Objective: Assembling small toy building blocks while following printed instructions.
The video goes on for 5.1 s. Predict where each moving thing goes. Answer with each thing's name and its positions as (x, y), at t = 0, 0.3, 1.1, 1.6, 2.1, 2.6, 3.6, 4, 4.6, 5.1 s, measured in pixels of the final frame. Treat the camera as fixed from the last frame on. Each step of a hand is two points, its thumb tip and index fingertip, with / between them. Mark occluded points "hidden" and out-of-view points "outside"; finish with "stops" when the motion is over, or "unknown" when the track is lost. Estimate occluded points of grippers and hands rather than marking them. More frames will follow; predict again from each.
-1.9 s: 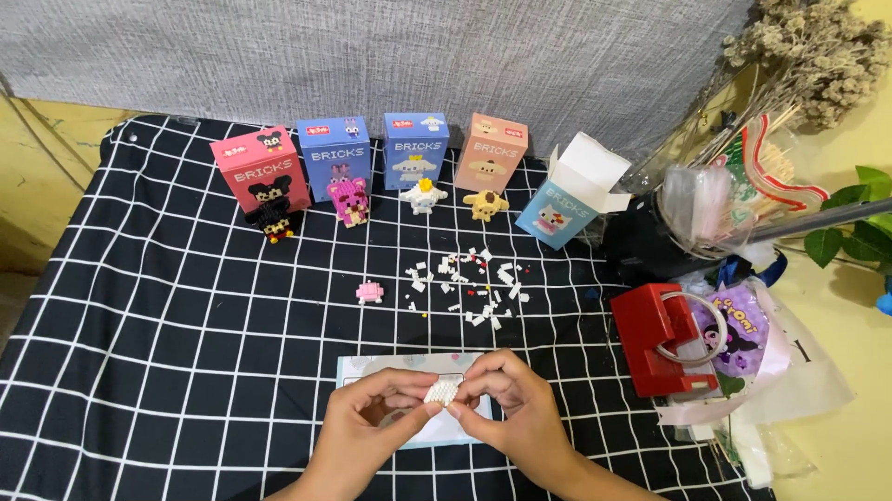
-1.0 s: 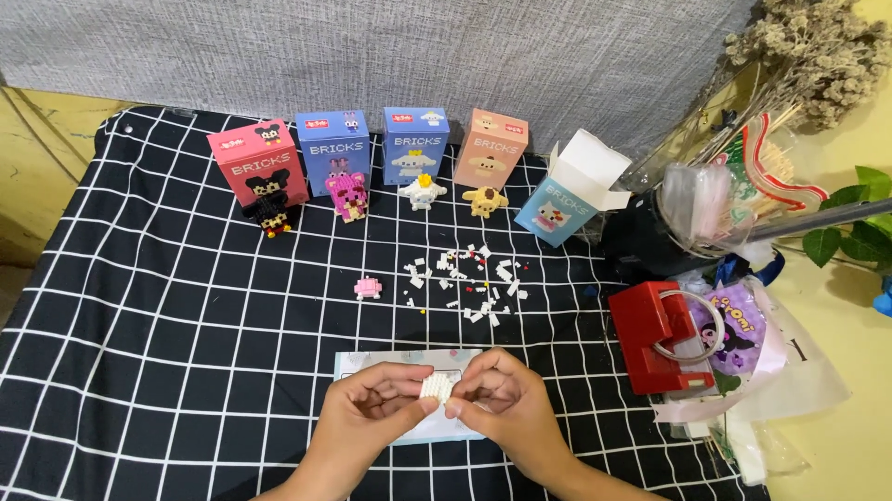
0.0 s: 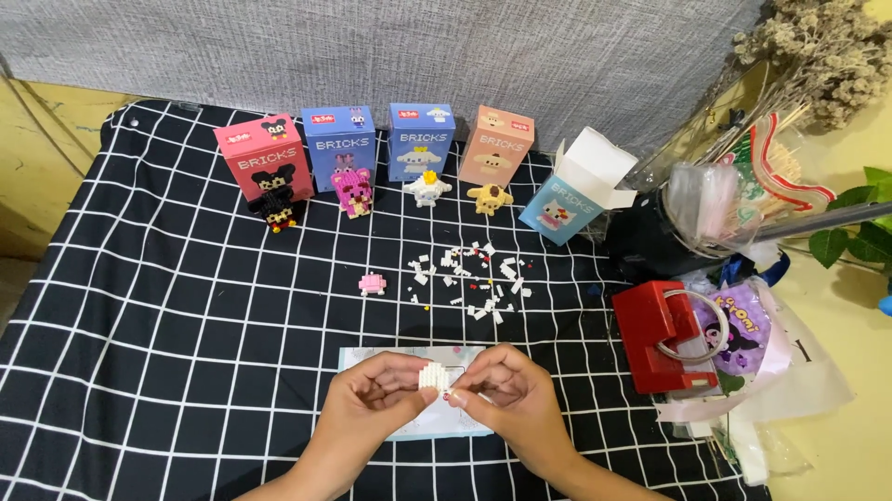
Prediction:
white brick assembly: (433, 379) (435, 381) (442, 391) (440, 387) (433, 392) (431, 401) (434, 394) (444, 392) (450, 406) (454, 420)
left hand: (435, 394)/(435, 372) (436, 396)/(437, 373) (444, 410)/(444, 381) (444, 405)/(444, 380) (444, 410)/(443, 373) (441, 418)/(447, 370) (445, 412)/(446, 368) (440, 405)/(438, 380) (444, 432)/(441, 400) (450, 437)/(450, 419)
right hand: (450, 402)/(467, 380) (449, 406)/(464, 378) (451, 407)/(461, 371) (448, 405)/(459, 374) (449, 410)/(460, 371) (443, 420)/(457, 385) (451, 399)/(449, 379) (458, 400)/(448, 372) (458, 438)/(467, 394) (455, 428)/(457, 413)

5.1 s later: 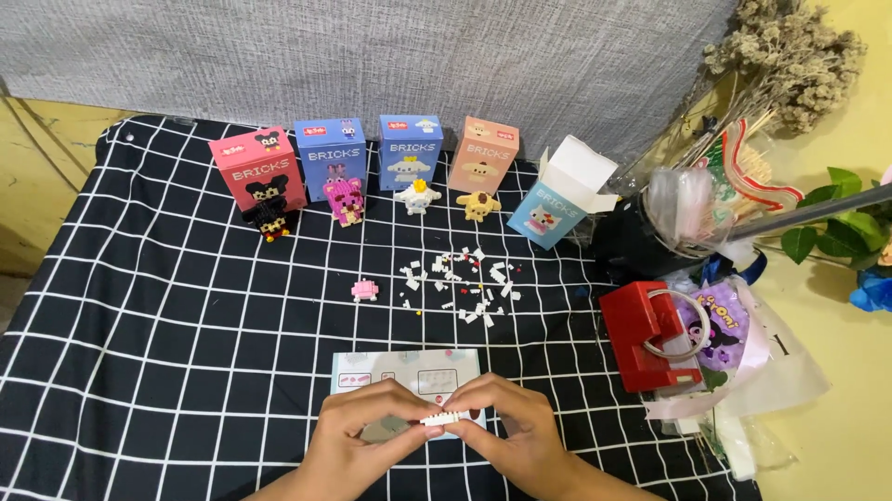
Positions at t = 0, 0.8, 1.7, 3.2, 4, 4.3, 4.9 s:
white brick assembly: (445, 417) (454, 375) (491, 371) hidden hidden (495, 375) (455, 372)
printed instruction sheet: (407, 397) (407, 397) (409, 394) (424, 357) (415, 427) (399, 435) (428, 434)
left hand: (440, 434)/(440, 416) (414, 422)/(418, 385) (405, 446)/(407, 388) (359, 360)/(341, 287) outside/(436, 431) outside/(423, 430) outside/(432, 404)
right hand: (446, 426)/(447, 411) (465, 390)/(466, 378) (511, 395)/(503, 383) (482, 386)/(482, 324) (496, 390)/(479, 362) (497, 395)/(480, 365) (452, 395)/(449, 382)

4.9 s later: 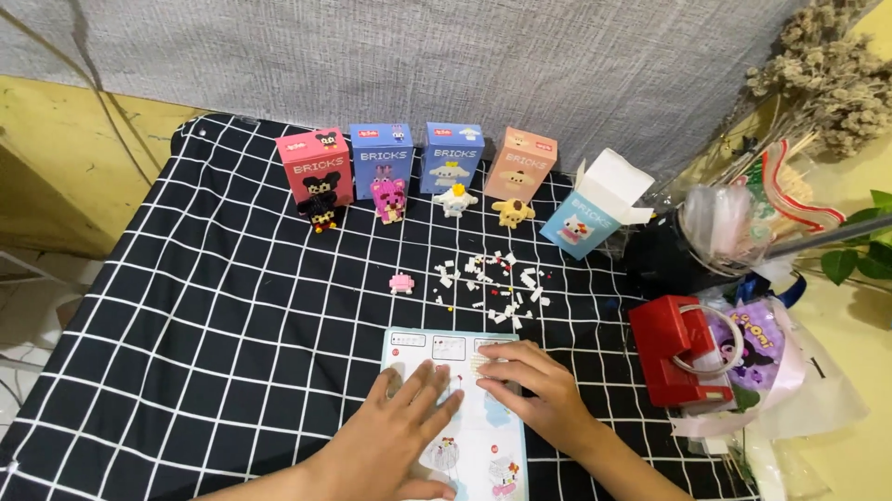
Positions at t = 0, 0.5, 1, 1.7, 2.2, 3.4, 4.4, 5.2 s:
left hand: (456, 497)/(459, 395) (441, 469)/(439, 452) (412, 401)/(408, 357) (406, 390)/(410, 327) (403, 389)/(406, 316) (397, 350)/(407, 313) (389, 332)/(405, 321) (385, 330)/(400, 317)
right hand: (480, 387)/(478, 373) (457, 417)/(466, 411) (519, 331)/(515, 312) (500, 262)/(500, 259) (498, 260)/(499, 262) (504, 266)/(500, 256) (501, 263)/(496, 259) (497, 264)/(490, 261)

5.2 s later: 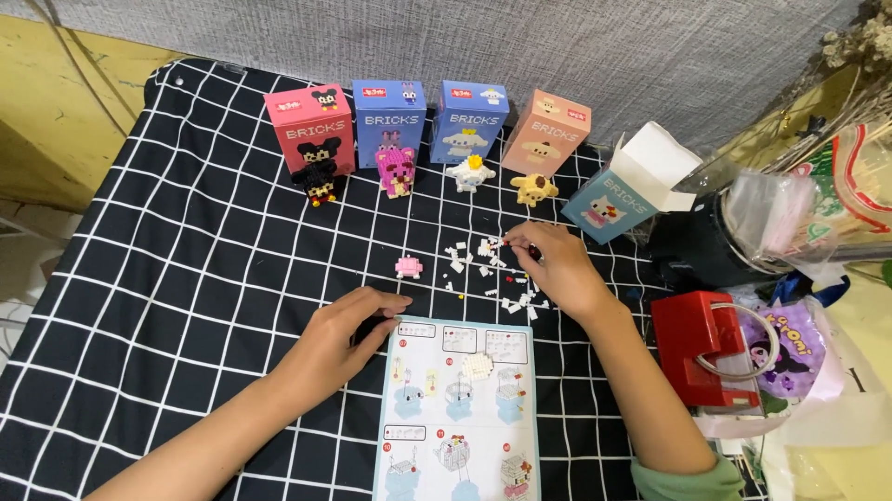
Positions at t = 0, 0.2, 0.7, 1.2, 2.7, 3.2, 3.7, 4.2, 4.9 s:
left hand: (392, 328)/(408, 314) (391, 328)/(406, 315) (393, 329)/(408, 314) (391, 330)/(410, 314) (393, 441)/(395, 388) (393, 412)/(395, 410) (398, 408)/(405, 407) (401, 401)/(395, 404) (397, 367)/(394, 361)
right hand: (515, 250)/(507, 246) (518, 258)/(510, 252) (444, 366)/(434, 360) (502, 253)/(490, 248) (573, 272)/(568, 272) (564, 276)/(558, 280) (562, 271)/(557, 273) (561, 274)/(556, 278) (422, 360)/(418, 360)

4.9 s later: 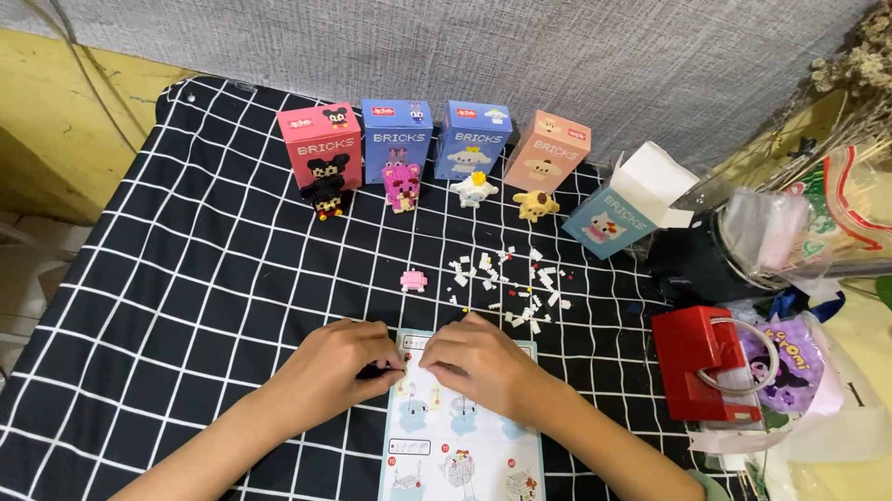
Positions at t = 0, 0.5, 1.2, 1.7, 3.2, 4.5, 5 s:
left hand: (401, 378)/(399, 372) (405, 376)/(406, 353) (408, 434)/(411, 361) (409, 411)/(414, 401) (404, 371)/(403, 362) (390, 422)/(387, 418) (408, 393)/(417, 383)
right hand: (427, 371)/(423, 371) (503, 322)/(489, 312) (544, 296)/(532, 292) (513, 292)/(501, 281) (561, 323)/(543, 320) (571, 279)/(561, 272) (575, 281)/(566, 273)

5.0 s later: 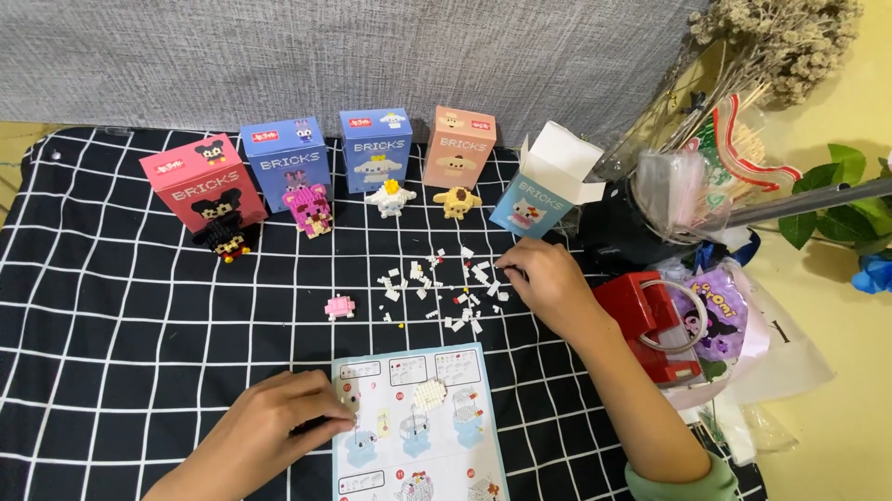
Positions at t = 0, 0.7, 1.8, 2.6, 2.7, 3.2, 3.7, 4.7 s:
left hand: (347, 431)/(355, 418) (347, 418)/(363, 391) (351, 415)/(355, 402) (348, 416)/(356, 400) (347, 416)/(355, 399) (349, 415)/(355, 404) stops
right hand: (506, 273)/(497, 267) (514, 291)/(498, 281) (468, 315)/(464, 321) (475, 316)/(471, 317) (476, 315)/(470, 316) (488, 307)/(483, 311) (487, 290)/(485, 295) (466, 282)/(441, 260)

